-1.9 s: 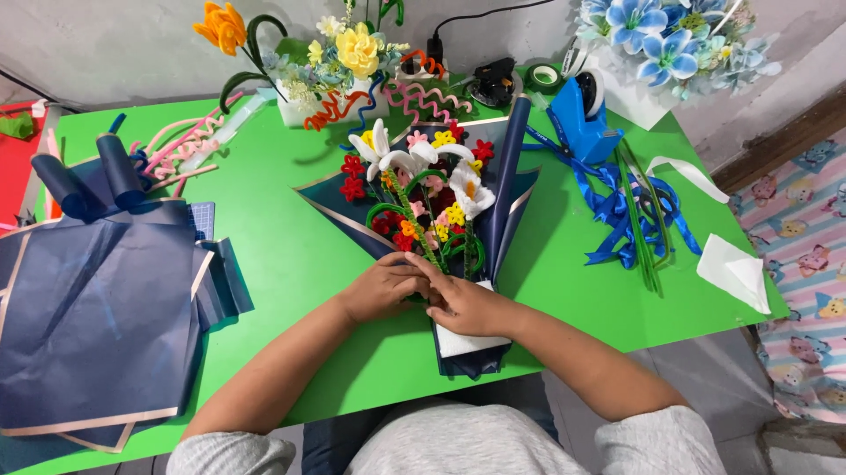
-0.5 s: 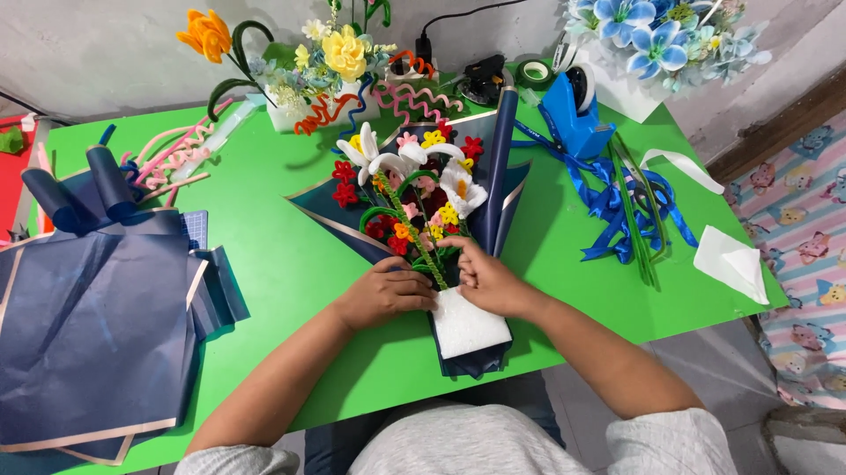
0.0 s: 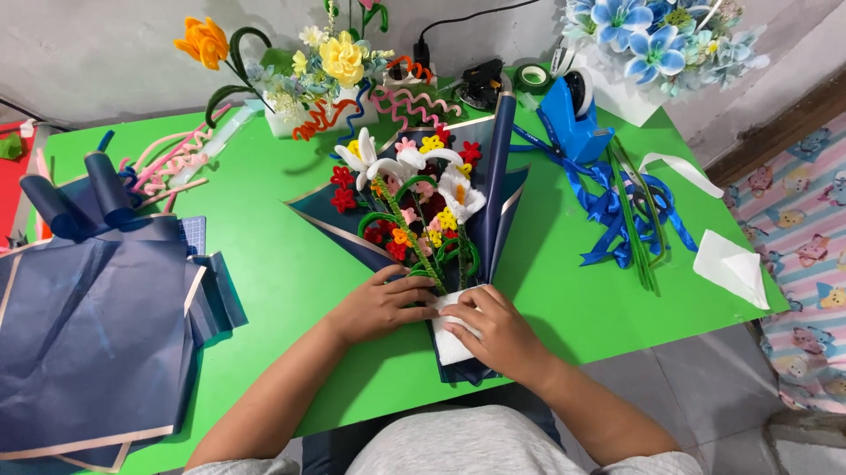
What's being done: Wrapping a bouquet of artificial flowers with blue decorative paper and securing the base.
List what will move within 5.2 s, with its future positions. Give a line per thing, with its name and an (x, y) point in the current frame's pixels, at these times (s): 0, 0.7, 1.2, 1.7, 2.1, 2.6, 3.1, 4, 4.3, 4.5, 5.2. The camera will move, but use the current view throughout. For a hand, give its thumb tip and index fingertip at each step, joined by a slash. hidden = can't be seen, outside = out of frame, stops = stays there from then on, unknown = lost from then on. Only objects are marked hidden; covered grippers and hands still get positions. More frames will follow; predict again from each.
navy gold-edged wrapping sheet: (90, 340) (88, 336) (85, 331) (5, 345) (60, 356) (60, 343) (87, 333) (242, 314) (253, 290) stops
navy gold-edged wrapping sheet: (103, 457) (103, 457) (63, 457) (102, 289) (102, 289) (102, 289) (102, 289) (102, 289) (102, 289) outside outside
left hand: (418, 309)/(438, 310) (227, 347)/(163, 329) (159, 363)/(158, 342) (80, 368)/(93, 313) (181, 326)/(159, 302) (218, 329)/(187, 296) (165, 333)/(171, 299) (222, 385)/(246, 386) (179, 354)/(180, 311) (174, 358)/(72, 350) (14, 419)/outside

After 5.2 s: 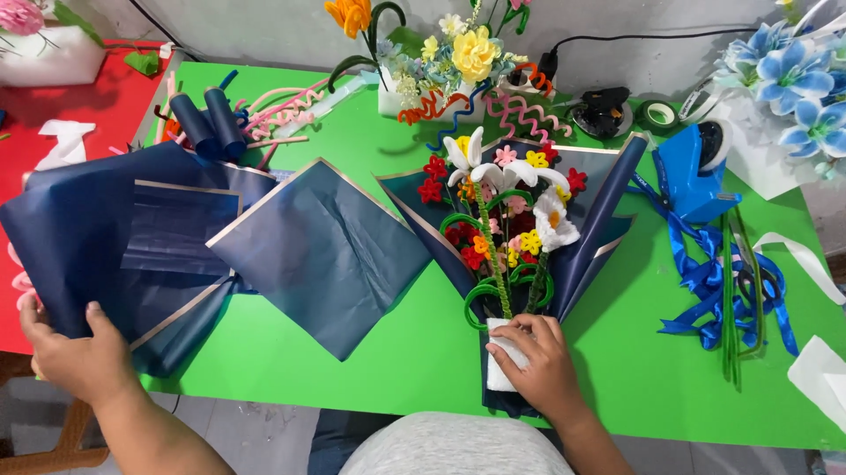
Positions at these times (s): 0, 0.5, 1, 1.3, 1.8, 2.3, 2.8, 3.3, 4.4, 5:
navy gold-edged wrapping sheet: (99, 244) (84, 209) (97, 197) (106, 189) (286, 261) (304, 247) stops
navy gold-edged wrapping sheet: (185, 336) (185, 336) (185, 336) (185, 336) (185, 336) (123, 285) hidden hidden (335, 304) (377, 328)
small pleated navy paper: (182, 230) (182, 230) (182, 230) (182, 230) (182, 230) (177, 255) (172, 257) stops
left hand: (95, 310)/(33, 297) (69, 307)/(3, 305) unknown
right hand: (491, 348)/(495, 333) (492, 347)/(495, 333) (492, 346)/(495, 333) (491, 346)/(494, 333) (488, 346)/(491, 332) (487, 345)/(490, 332) (485, 344)/(489, 330) (484, 340)/(489, 327) (467, 378)/(478, 335) (470, 372)/(483, 336)

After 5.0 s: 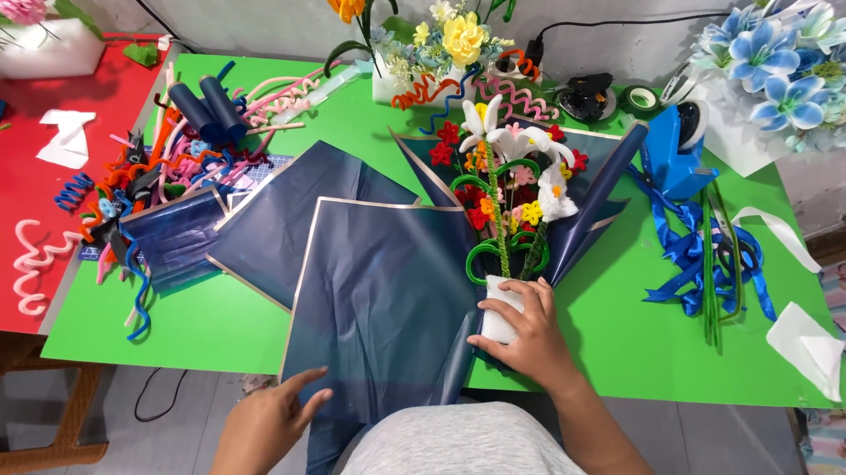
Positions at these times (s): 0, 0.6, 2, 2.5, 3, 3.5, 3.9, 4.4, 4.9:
navy gold-edged wrapping sheet: (386, 189) (386, 189) (386, 189) (386, 189) (348, 299) (314, 270) (277, 270) (280, 261) (280, 261)
navy gold-edged wrapping sheet: (278, 218) (278, 218) (278, 218) (278, 218) (301, 227) (227, 233) (170, 251) (182, 267) (182, 267)
navy gold-edged wrapping sheet: (381, 303) (379, 293) (434, 296) (429, 296) (429, 296) (429, 296) (429, 296) (428, 293) (426, 286)
left hand: (332, 397)/(328, 375) (437, 364)/(435, 299) (422, 332)/(417, 264) (370, 289)/(363, 243) (259, 230)/(234, 204) (151, 249)/(133, 226) (98, 278)/(51, 265) (397, 397)/(422, 337) (391, 397)/(415, 341)
right hand: (471, 342)/(483, 307) (487, 341)/(496, 306) (466, 342)/(477, 309) (468, 343)/(478, 309) (466, 344)/(477, 309) (467, 341)/(478, 307) (467, 340)/(478, 306) (470, 339)/(481, 305) (488, 333)/(497, 297)

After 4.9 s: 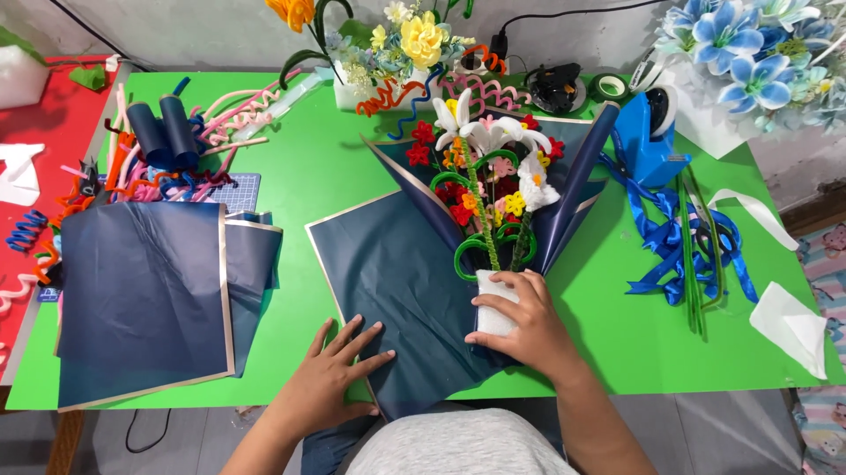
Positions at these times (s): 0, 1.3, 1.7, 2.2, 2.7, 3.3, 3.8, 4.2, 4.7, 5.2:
wrapped artificial flower bouquet: (492, 208) (491, 207) (493, 206) (496, 199) (488, 206) (479, 217) stops
navy gold-edged wrapping sheet: (403, 297) (410, 270) (408, 265) (414, 267) (413, 260) (410, 254) (407, 252) (407, 251) (405, 250) (407, 260)
left hand: (376, 413)/(396, 354) (425, 343)/(445, 312) (420, 334)/(432, 313) (419, 337)/(432, 315) (439, 343)/(455, 305) (443, 329)/(450, 301) (436, 320)/(440, 303) (434, 319)/(441, 302) (430, 324)/(441, 296) (343, 218)/(335, 190)
right hand: (469, 340)/(476, 303) (463, 323)/(465, 291) (475, 323)/(494, 286) (494, 311)/(509, 276) (474, 323)/(494, 282) (454, 342)/(482, 296) (461, 345)/(484, 296) (455, 338)/(475, 285) (450, 335)/(466, 294) (455, 327)/(465, 294)

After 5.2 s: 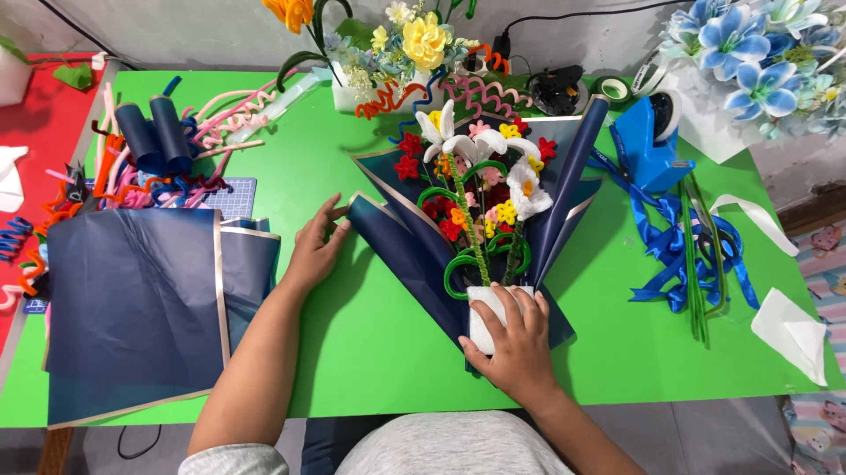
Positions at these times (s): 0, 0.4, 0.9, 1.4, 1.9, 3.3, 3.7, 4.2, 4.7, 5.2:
wrapped artificial flower bouquet: (482, 222) (482, 222) (482, 222) (482, 222) (484, 223) (491, 222) (493, 218) (501, 226) (488, 227) (491, 227)
navy gold-edged wrapping sheet: (412, 267) (412, 270) (412, 274) (411, 276) (419, 279) (407, 263) (406, 261) (430, 259) (432, 266) (439, 286)
left hand: (347, 224)/(338, 195) (339, 218)/(338, 200) (344, 224)/(346, 221) (335, 229)/(333, 215) (393, 292)/(403, 253) (447, 320)/(461, 317) (442, 315)/(467, 313) (454, 321)/(477, 325) (453, 330)/(481, 330) (402, 281)/(405, 244)
right hand: (463, 337)/(474, 304) (465, 339)/(474, 306) (530, 312)/(540, 289) (545, 317)/(543, 301) (504, 352)/(518, 310) (483, 366)/(506, 303) (475, 347)/(503, 287) (497, 351)/(523, 305) (499, 353)/(516, 306) (486, 359)/(523, 308)

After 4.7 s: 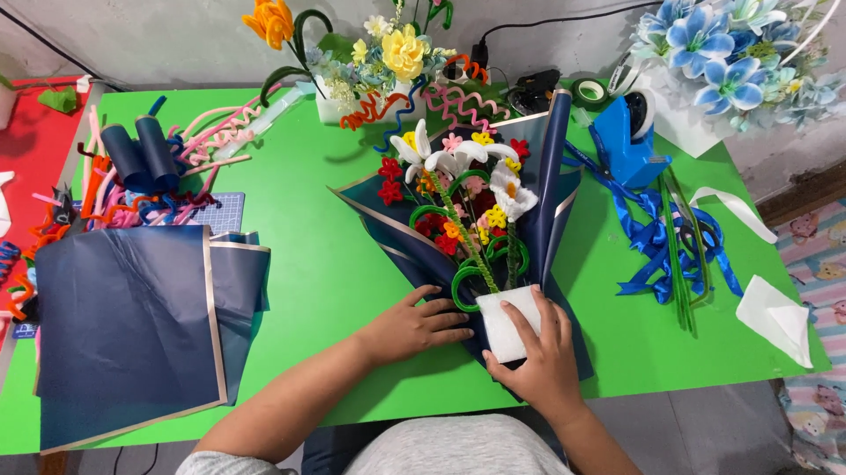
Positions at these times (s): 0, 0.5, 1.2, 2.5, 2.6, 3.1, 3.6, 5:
navy gold-edged wrapping sheet: (420, 270) (428, 290) (426, 297) (417, 289) (417, 289) (423, 298) (428, 294) (418, 270)
left hand: (443, 332)/(471, 330) (390, 286)/(392, 250) (372, 283)/(374, 263) outside outside (394, 305)/(405, 269) (399, 293)/(405, 263) (432, 318)/(453, 311)
right hand: (489, 352)/(503, 304) (477, 358)/(510, 306) (476, 362)/(508, 310) (478, 367)/(500, 316) (481, 370)/(502, 317) (471, 377)/(504, 316) (486, 352)/(506, 312) (489, 357)/(509, 316)

